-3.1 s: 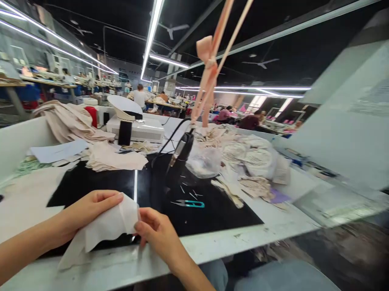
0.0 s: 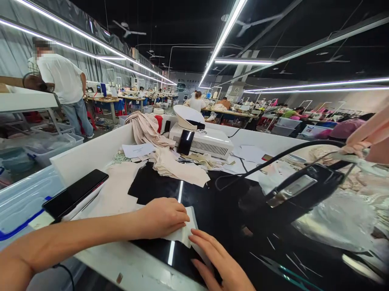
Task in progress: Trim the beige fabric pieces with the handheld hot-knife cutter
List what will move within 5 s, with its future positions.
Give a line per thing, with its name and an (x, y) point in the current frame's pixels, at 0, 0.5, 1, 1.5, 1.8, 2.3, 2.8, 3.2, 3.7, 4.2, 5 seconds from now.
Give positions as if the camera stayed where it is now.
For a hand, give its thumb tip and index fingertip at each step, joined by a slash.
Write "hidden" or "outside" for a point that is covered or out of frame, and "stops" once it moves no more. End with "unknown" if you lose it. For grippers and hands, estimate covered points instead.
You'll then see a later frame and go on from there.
beige fabric piece: (185, 233) (196, 257) (203, 271) (155, 224) (154, 224) (152, 224) stops
black handheld hot-knife cutter: (298, 194) (298, 194) (278, 187) (262, 186) (261, 186) (257, 186) (254, 184) (254, 183) (257, 184) (255, 184) (252, 183)
left hand: (185, 224)/(183, 225) (194, 243)/(189, 247) (207, 257)/(200, 252) (208, 254)/(204, 251) (208, 254)/(203, 249) (204, 255)/(202, 250) (202, 254)/(203, 250) (203, 255)/(202, 248) (204, 254)/(202, 248) (206, 251)/(203, 245) (206, 252)/(201, 246)
right hand: (194, 256)/(184, 236) (269, 223)/(286, 214) (245, 184)/(262, 183) (238, 185)/(245, 181) (239, 187)/(244, 181) (235, 186)/(238, 182) (233, 183)/(238, 185) (233, 184)/(237, 186) (236, 183)/(241, 180) (232, 183)/(238, 185) (231, 182)/(235, 178)

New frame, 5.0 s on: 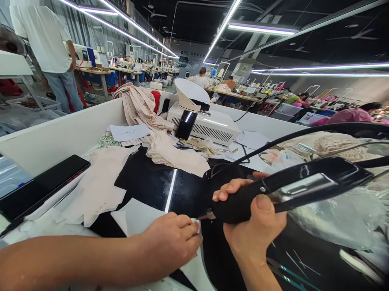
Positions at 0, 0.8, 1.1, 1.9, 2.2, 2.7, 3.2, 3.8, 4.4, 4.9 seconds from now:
beige fabric piece: (142, 216) (142, 216) (142, 216) (149, 208) (151, 210) stops
black handheld hot-knife cutter: (289, 190) (277, 191) (278, 191) (386, 264) (387, 267) (383, 266) (373, 263) (383, 273) outside (380, 277)
left hand: (199, 245)/(194, 237) (198, 244)/(196, 237) (199, 242)/(195, 237) (198, 241)/(199, 237) (203, 277)/(202, 258) (202, 277)/(199, 257) (203, 277)/(199, 258) (202, 273)/(198, 259) (198, 269)/(193, 257) (197, 266)/(187, 257)
right hand: (251, 184)/(252, 176) (248, 189)/(246, 177) (243, 186)/(245, 177) (306, 238)/(311, 222) (309, 243)/(311, 225) (306, 243)/(306, 225) (293, 236)/(300, 223) (298, 244)/(304, 231) (315, 259)/(316, 238) (306, 248)/(313, 229)

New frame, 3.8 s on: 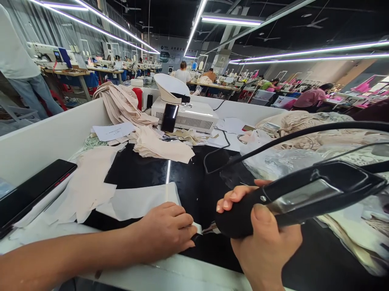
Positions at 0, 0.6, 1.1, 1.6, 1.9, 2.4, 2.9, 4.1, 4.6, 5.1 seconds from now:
beige fabric piece: (145, 201) (144, 200) (146, 200) (146, 200) (146, 200) (145, 200) (145, 200) hidden hidden (136, 202)
black handheld hot-knife cutter: (296, 199) (306, 206) (296, 202) (272, 181) (264, 180) (283, 188) (282, 196) (252, 202) (250, 206) (257, 212)
left hand: (194, 244)/(189, 233) (190, 241)/(185, 232) (189, 239)/(180, 234) (189, 239)/(183, 232) (189, 238)/(183, 232) (188, 237)/(181, 233) (189, 238)/(185, 231) unknown
right hand: (248, 194)/(255, 185) (257, 201)/(264, 188) (254, 195)/(262, 183) (230, 179)/(240, 171) (226, 179)/(239, 172) (240, 183)/(251, 177) (240, 193)/(244, 182) (230, 199)/(245, 192) (218, 207)/(235, 200) (227, 205)/(242, 200)

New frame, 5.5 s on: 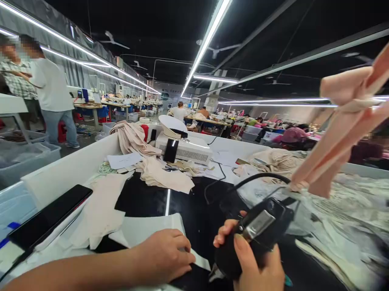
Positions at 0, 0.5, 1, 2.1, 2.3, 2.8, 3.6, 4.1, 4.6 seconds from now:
beige fabric piece: (152, 227) (156, 226) (176, 242) (160, 261) (163, 264) (159, 270) (155, 274) stops
black handheld hot-knife cutter: (254, 234) hidden hidden (263, 226) (258, 226) (263, 223) (234, 205) (229, 210) (236, 210)
left hand: (190, 271)/(187, 265) (195, 268)/(192, 256) (177, 237)/(181, 234) (186, 256)/(199, 238) (183, 255)/(198, 241) (180, 264)/(192, 246) (179, 270)/(185, 251) (174, 268)/(183, 251) (176, 270)/(182, 251)

